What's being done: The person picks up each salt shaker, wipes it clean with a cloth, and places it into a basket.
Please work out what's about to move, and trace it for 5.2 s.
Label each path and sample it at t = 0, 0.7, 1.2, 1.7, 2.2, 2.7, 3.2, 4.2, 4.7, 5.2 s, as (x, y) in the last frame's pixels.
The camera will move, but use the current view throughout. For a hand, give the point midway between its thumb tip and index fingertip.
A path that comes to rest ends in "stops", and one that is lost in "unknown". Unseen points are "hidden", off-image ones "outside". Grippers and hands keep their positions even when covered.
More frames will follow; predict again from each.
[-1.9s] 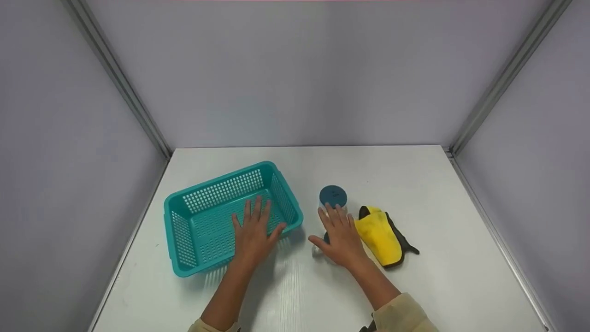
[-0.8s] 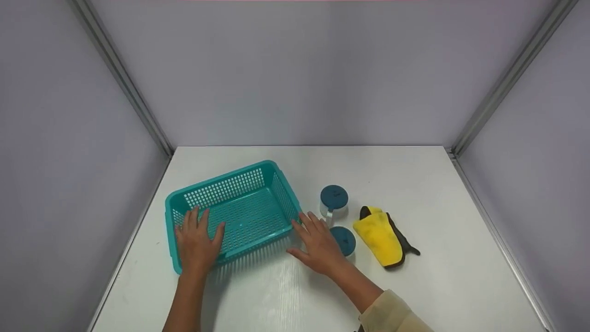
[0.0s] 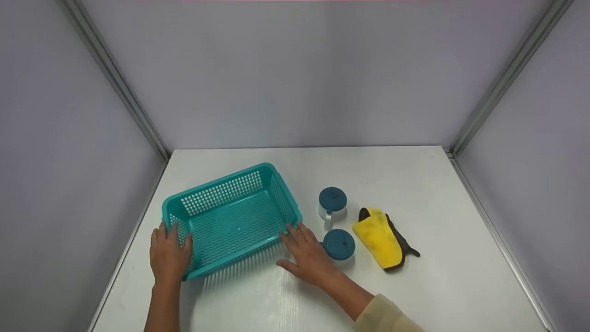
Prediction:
left hand: (179, 230) (176, 238) (168, 238) (168, 227) (172, 227) (166, 229) (170, 228) (165, 235) (171, 244) (173, 249)
right hand: (277, 247) (277, 241) (278, 236) (270, 245) (263, 250) (265, 243) (266, 239) (269, 230) (272, 225) (276, 225)

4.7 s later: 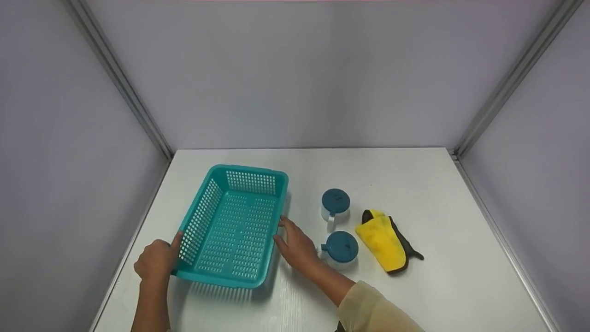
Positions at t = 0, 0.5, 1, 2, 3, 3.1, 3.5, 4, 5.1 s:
left hand: (173, 246) (175, 251) (187, 229) (189, 233) (189, 233) (189, 233) (189, 232) (193, 221) (251, 222)
right hand: (274, 228) (278, 227) (277, 230) (277, 231) (277, 231) (277, 231) (277, 230) (286, 229) (322, 231)

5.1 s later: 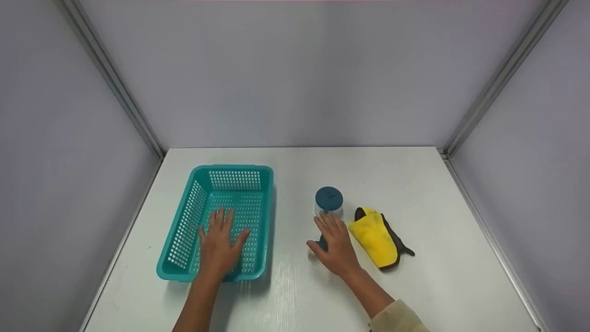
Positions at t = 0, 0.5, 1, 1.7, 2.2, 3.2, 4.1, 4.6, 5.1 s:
yellow cloth with dark trim: (377, 238) (377, 238) (377, 238) (377, 238) (377, 238) (368, 229) (365, 226) stops
left hand: (238, 220) (257, 222) (271, 226) (294, 233) unknown
right hand: (310, 230) (326, 225) (347, 217) (358, 219) (358, 223) (362, 228) stops

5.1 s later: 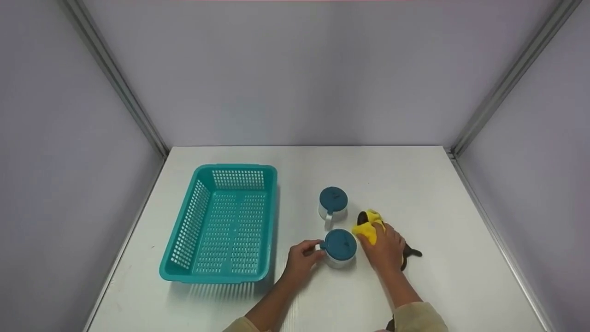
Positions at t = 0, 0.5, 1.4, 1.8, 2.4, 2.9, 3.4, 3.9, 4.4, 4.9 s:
clear salt shaker with blue lid and handle: (339, 248) (340, 248) (341, 250) (341, 250) (339, 249) (340, 245) (336, 240) (334, 238) stops
yellow cloth with dark trim: (370, 229) (369, 229) (368, 234) (368, 236) (373, 237) (377, 240) (374, 239) (362, 240) (356, 239) (354, 238)
right hand: (365, 229) (364, 228) (365, 231) (366, 232) (370, 232) (378, 228) (375, 226) (363, 229) (357, 231) (355, 230)

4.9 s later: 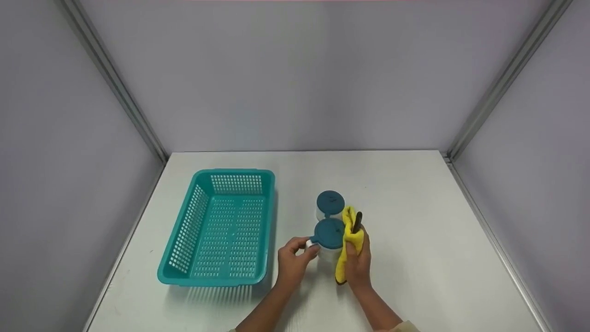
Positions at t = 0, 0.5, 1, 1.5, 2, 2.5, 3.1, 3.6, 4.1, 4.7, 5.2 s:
clear salt shaker with blue lid and handle: (330, 238) (328, 235) (327, 234) (326, 234) (327, 232) (327, 229) (325, 228) (322, 225) stops
yellow cloth with dark trim: (349, 240) (350, 239) (351, 240) (351, 247) (350, 244) (346, 246) (345, 247) (340, 249) (335, 250) (327, 255) (321, 257)
left hand: (315, 243) (312, 242) (310, 240) (310, 239) (311, 239) (313, 237) (311, 236) (308, 233) (306, 230) stops
right hand: (352, 233) (355, 229) (357, 227) (353, 237) (350, 232) (345, 238) (344, 241) (339, 242) (332, 246) (321, 254) (314, 260)

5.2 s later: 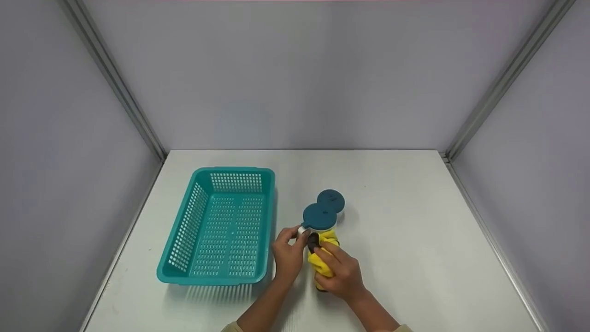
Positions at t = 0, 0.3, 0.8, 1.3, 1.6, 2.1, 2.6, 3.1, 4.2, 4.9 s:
yellow cloth with dark trim: (322, 256) (321, 255) (321, 253) (322, 253) (323, 248) (321, 248) (319, 252) (321, 254) (334, 245) (335, 246)
right hand: (315, 259) (313, 259) (312, 261) (314, 259) (317, 254) (313, 255) (311, 258) (313, 259) (335, 239) (342, 229)

